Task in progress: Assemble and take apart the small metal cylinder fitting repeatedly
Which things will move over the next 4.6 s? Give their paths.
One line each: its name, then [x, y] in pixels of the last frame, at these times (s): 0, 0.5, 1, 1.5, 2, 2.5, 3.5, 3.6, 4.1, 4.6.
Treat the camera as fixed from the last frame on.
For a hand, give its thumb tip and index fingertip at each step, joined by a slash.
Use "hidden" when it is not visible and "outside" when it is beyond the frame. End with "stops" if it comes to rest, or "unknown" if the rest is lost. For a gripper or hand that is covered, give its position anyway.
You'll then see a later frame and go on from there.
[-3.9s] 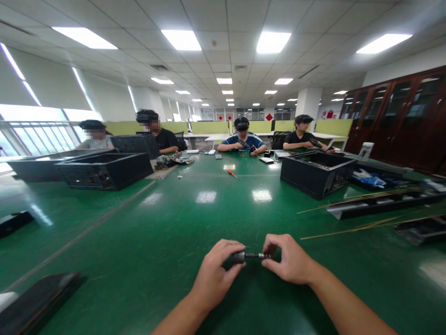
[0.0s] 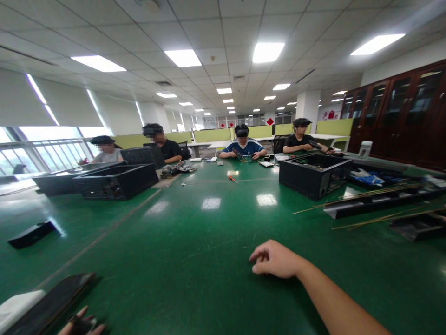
metal cylinder fitting with shaft: [196, 263] [235, 240] [239, 254] [241, 260] [240, 259] [239, 258] [238, 257] stops
small metal coil spring: hidden [239, 236] [249, 254] [253, 260] [252, 259] [253, 259] [255, 257] stops
right hand: [254, 273]/[249, 264] [256, 252]/[249, 236] [255, 271]/[247, 249] [250, 266]/[249, 264] [251, 265]/[251, 264] [253, 263]/[253, 262] [256, 261]/[255, 260] stops

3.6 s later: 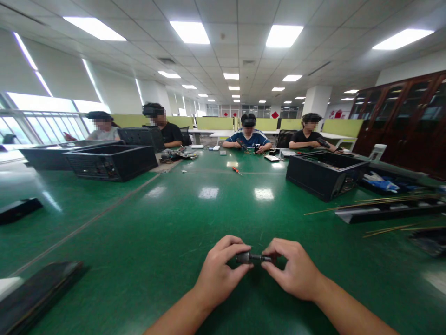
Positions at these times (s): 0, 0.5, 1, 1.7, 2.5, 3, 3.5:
metal cylinder fitting with shaft: [245, 258] [245, 257] [245, 257] [244, 255] [244, 253] [243, 253] [232, 236]
small metal coil spring: [266, 259] [267, 258] [268, 258] [271, 255] [274, 254] [274, 253] [274, 246]
left hand: [247, 265]/[252, 251] [248, 264]/[251, 251] [247, 263]/[251, 249] [246, 261]/[250, 248] [246, 261]/[249, 247] [245, 260]/[248, 246] [236, 241]/[233, 223]
right hand: [266, 265]/[265, 265] [267, 264]/[266, 263] [268, 264]/[267, 262] [270, 261]/[268, 261] [272, 262]/[269, 257] [273, 259]/[270, 257] [274, 252]/[272, 249]

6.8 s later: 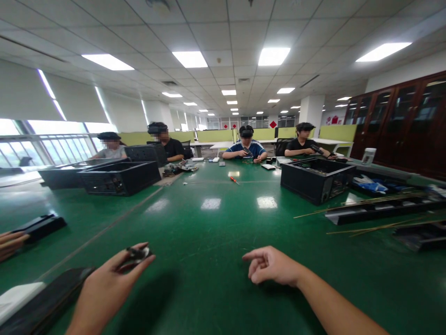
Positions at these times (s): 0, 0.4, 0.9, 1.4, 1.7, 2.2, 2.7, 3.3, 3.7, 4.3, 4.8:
metal cylinder fitting with shaft: [138, 255] [233, 250] [237, 262] [238, 266] [239, 266] [238, 266] [237, 264] [236, 262] stops
small metal coil spring: hidden [241, 249] [249, 263] [251, 265] [251, 265] [252, 265] [252, 264] [254, 262] [255, 263] [258, 260] [261, 259]
left hand: [160, 252]/[155, 242] [236, 255]/[241, 240] [239, 268]/[241, 259] [240, 273]/[243, 263] [240, 272]/[243, 263] [241, 272]/[242, 262] [241, 270]/[241, 261] [239, 269]/[240, 259] [239, 268]/[239, 258] stops
right hand: [253, 286]/[242, 261] [254, 266]/[250, 244] [253, 273]/[249, 264] [249, 271]/[249, 270] [249, 270]/[251, 270] [251, 270]/[252, 268] [252, 269]/[252, 268] [255, 269]/[255, 267] [256, 267]/[255, 265] [258, 265]/[257, 264] [261, 265]/[259, 263]

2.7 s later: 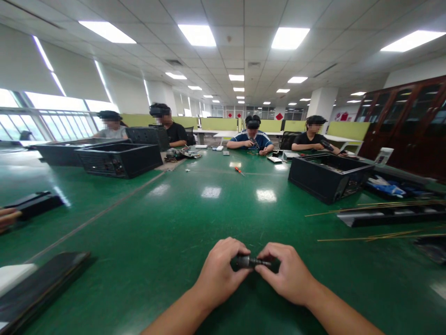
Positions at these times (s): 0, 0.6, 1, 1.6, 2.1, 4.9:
metal cylinder fitting with shaft: [245, 262] [243, 260] [243, 260] [242, 258] [242, 257] [81, 312]
small metal coil spring: [261, 262] [262, 261] [264, 261] [267, 258] [270, 258] hidden
right hand: [260, 268]/[261, 267] [264, 268]/[264, 266] [265, 266]/[264, 264] [266, 265]/[266, 263] [270, 265]/[268, 263] [266, 267]/[258, 258]

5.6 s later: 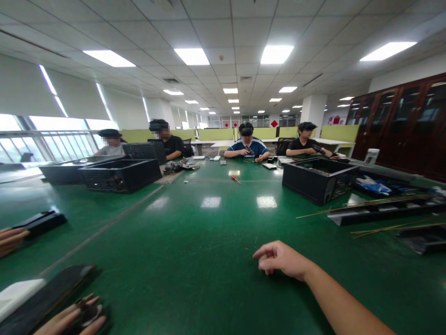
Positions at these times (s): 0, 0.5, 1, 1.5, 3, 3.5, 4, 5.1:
metal cylinder fitting with shaft: [176, 267] [222, 241] [240, 258] [238, 258] [241, 259] [240, 258] [239, 256] [237, 253]
small metal coil spring: hidden hidden [252, 259] [251, 257] [255, 258] [256, 257] [257, 256] [262, 252]
right hand: [260, 267]/[254, 260] [260, 262]/[254, 247] [258, 275]/[248, 254] [255, 265]/[252, 258] [252, 264]/[250, 261] [253, 263]/[251, 262] [255, 260]/[252, 258] [261, 256]/[259, 255]

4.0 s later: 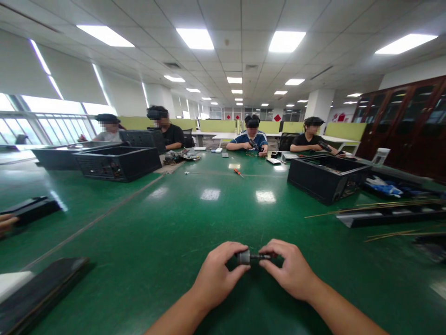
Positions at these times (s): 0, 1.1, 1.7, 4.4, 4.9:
metal cylinder fitting with shaft: [246, 257] [244, 254] [221, 240] [64, 334] [106, 295]
small metal coil spring: [264, 257] [269, 253] [272, 248] hidden hidden
left hand: [246, 266]/[248, 251] [243, 263]/[245, 247] [227, 242]/[222, 232] unknown
right hand: [263, 261]/[259, 259] [268, 257]/[266, 256] [270, 252]/[267, 252] [271, 247]/[264, 242] [271, 250]/[264, 242]

